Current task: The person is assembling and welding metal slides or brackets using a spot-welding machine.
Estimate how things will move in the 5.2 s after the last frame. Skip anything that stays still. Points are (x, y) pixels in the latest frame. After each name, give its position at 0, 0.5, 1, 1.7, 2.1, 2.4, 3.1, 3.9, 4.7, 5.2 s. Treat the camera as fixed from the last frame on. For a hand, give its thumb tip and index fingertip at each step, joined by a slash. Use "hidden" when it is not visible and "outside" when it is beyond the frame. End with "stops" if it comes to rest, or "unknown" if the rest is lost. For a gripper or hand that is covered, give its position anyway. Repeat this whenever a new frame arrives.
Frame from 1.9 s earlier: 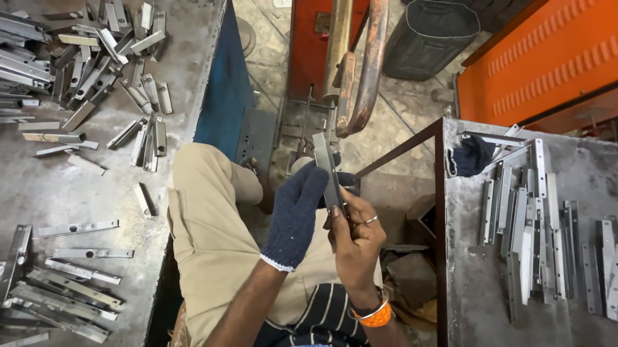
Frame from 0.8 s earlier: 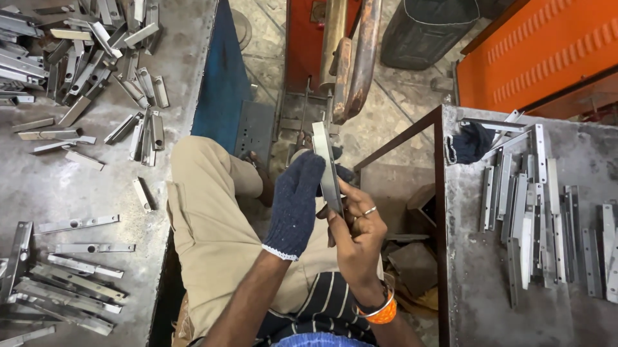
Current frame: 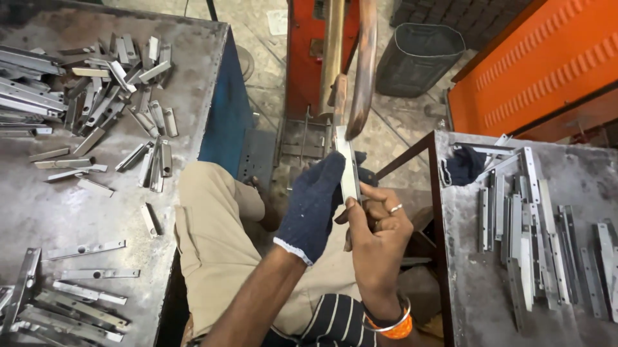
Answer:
long metal channel with bracket: (347, 166) (352, 168) (341, 129) (349, 138) (334, 148) (216, 182) (66, 292) stops
short metal bracket: (151, 220) (151, 220) (151, 220) (151, 220) (151, 220) (151, 220) (135, 216) (187, 184) (380, 224) (367, 230)
left hand: (336, 160)/(355, 174) (342, 157)/(359, 167) (336, 177)/(328, 148) (353, 198)/(338, 157) (304, 182)/(310, 156) (202, 183)/(218, 184) (150, 216)/(133, 222) (196, 177)/(186, 172) (385, 236)/(387, 218) (383, 227)/(380, 220)
right hand: (350, 200)/(355, 187) (353, 204)/(359, 185) (337, 177)/(351, 145) (342, 190)/(359, 156) (330, 203)/(342, 169) (239, 219)/(243, 203) (232, 236)/(232, 221) (353, 226)/(349, 220) (428, 203)/(429, 210) (486, 224)/(491, 228)

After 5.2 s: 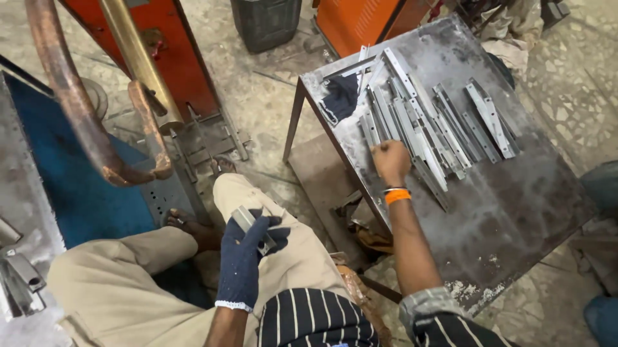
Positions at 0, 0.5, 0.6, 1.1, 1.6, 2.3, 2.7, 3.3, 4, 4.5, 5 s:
short metal bracket: (253, 229) (219, 223) (202, 228) (158, 237) (153, 233) (154, 230) (152, 227) (154, 226) (151, 229) stops
long metal channel: (372, 138) (276, 180) (236, 195) (171, 234) (171, 226) (174, 224) stops
left hand: (261, 220)/(261, 212) (207, 223)/(216, 205) (187, 230)/(198, 212) (142, 251)/(161, 228) (147, 254)/(160, 230) (146, 251)/(159, 230) (146, 250)/(163, 237) (148, 252)/(137, 224) (148, 256)/(103, 225) (144, 257)/(102, 224) (143, 258)/(102, 223)
right hand: (374, 148)/(379, 149) (276, 196)/(288, 170) (236, 222)/(237, 198) (172, 272)/(157, 246) (175, 270)/(158, 240) (178, 263)/(166, 236) (178, 263)/(165, 237) (179, 265)/(168, 236) (181, 264)/(171, 239) (184, 264)/(174, 239) (186, 262)/(173, 238)

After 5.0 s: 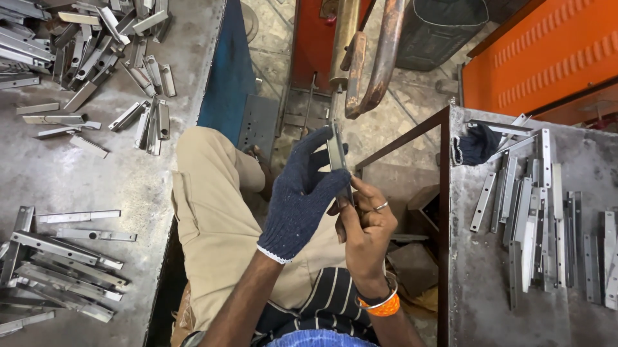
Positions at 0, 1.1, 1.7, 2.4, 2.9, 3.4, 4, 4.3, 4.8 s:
short metal bracket: (335, 156) (353, 160) (372, 147) (376, 122) (373, 117) (376, 128) (375, 133) (381, 84) (383, 84)
long metal channel: (341, 164) (356, 165) (374, 154) (377, 127) (375, 124) (379, 136) (377, 129) (381, 88) (383, 89)
left hand: (341, 177)/(326, 132) (349, 180)/(355, 173) (369, 172)/(375, 157) (373, 136)/(380, 137) (374, 135)/(379, 134) (375, 146)/(379, 140) (357, 129)/(359, 130) (364, 141)/(362, 114) (374, 143)/(365, 105)
right hand: (344, 201)/(349, 176) (353, 203)/(360, 177) (368, 193)/(376, 168) (371, 166)/(378, 139) (370, 167)/(376, 140) (373, 172)/(380, 149) (362, 184)/(380, 141) (368, 150)/(383, 110) (369, 146)/(382, 110)

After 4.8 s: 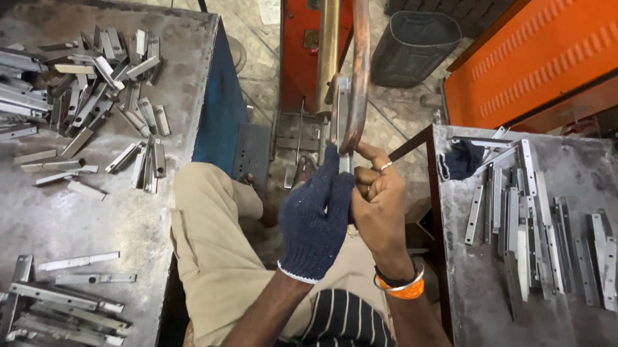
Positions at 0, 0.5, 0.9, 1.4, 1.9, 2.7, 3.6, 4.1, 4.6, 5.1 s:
short metal bracket: (343, 127) (350, 152) (222, 183) (87, 272) stops
long metal channel: (345, 130) (350, 152) (219, 186) (91, 277) stops
short metal bracket: hidden hidden (133, 167) (133, 167) (124, 181) (279, 195) (364, 216) (366, 219) (365, 218) (379, 214)
left hand: (344, 180)/(331, 144) (337, 204)/(330, 172) (205, 192)/(211, 185) (103, 254)/(84, 251) (141, 199)/(137, 206) (263, 217)/(263, 216) (371, 219)/(369, 208) (373, 220)/(372, 212) (370, 218)/(369, 211) (386, 213)/(386, 207)
right hand: (341, 180)/(351, 144) (343, 204)/(352, 172) (240, 226)/(241, 217) (213, 252)/(209, 242) (250, 234)/(249, 225) (289, 195)/(282, 193) (479, 184)/(512, 177) (493, 215)/(495, 211) (499, 220)/(513, 213) (512, 215)/(536, 207)

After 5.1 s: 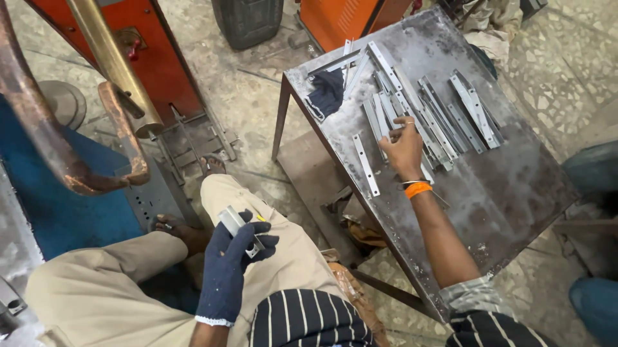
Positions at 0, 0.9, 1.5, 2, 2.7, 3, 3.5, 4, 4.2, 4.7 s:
short metal bracket: (240, 231) (211, 228) (158, 253) (157, 250) (131, 259) (131, 257) (140, 255) (133, 259) (124, 266) (121, 268)
long metal channel: (392, 120) (284, 177) (199, 230) (179, 238) (102, 279) (103, 280) (116, 277) (109, 281) (100, 288) (104, 289)
left hand: (244, 227)/(250, 215) (210, 223)/(219, 208) (185, 240)/(187, 233) (167, 243)/(176, 222) (161, 253)/(171, 229) (169, 258)/(180, 239) (174, 262)/(183, 243) (171, 261)/(185, 242) (159, 261)/(178, 240) (158, 259)/(174, 237)
right hand: (385, 138)/(398, 121) (304, 193)/(301, 174) (224, 233)/(222, 205) (232, 223)/(223, 210) (199, 266)/(186, 239) (201, 266)/(189, 241) (205, 267)/(193, 241) (203, 269)/(193, 245) (197, 271)/(186, 244) (190, 284)/(174, 251)

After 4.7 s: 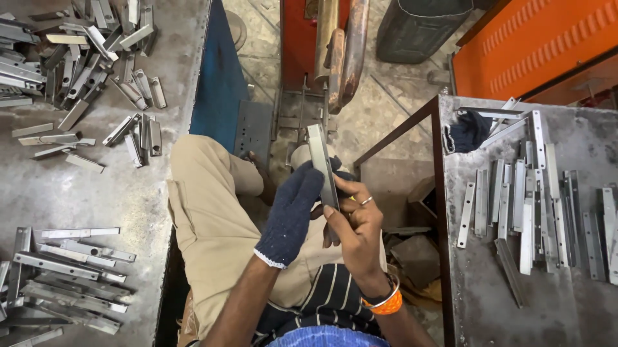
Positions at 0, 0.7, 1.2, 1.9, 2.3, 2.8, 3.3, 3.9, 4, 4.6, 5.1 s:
short metal bracket: (321, 164) (349, 128) (346, 138) (346, 80) (350, 105) (270, 122) (26, 257) (2, 302) stops
long metal channel: (323, 170) (350, 130) (348, 141) (347, 83) (351, 108) (271, 125) (30, 258) (9, 302) stops
short metal bracket: (134, 149) (134, 149) (134, 149) (134, 149) (134, 149) (134, 149) (134, 149) (138, 149) (140, 150) (142, 183) (275, 152)
short metal bracket: hidden hidden hidden hidden hidden hidden (104, 138) (132, 137) (135, 138) (144, 176) (133, 176)
left hand: (315, 176)/(326, 168) (341, 134)/(357, 138) (340, 138)/(356, 139) (349, 139)/(340, 101) (346, 161)/(339, 126) (266, 143)/(283, 139) (61, 250)/(38, 264) (160, 156)/(133, 150) (160, 156)/(135, 152) (148, 191)/(145, 195) (265, 168)/(260, 166)
right hand: (328, 209)/(330, 177) (351, 161)/(353, 146) (347, 175)/(353, 151) (341, 134)/(355, 102) (350, 157)/(362, 125) (286, 167)/(291, 138) (192, 216)/(188, 205) (229, 203)/(225, 196) (233, 202)/(229, 195) (233, 196)/(228, 191) (279, 156)/(276, 162)

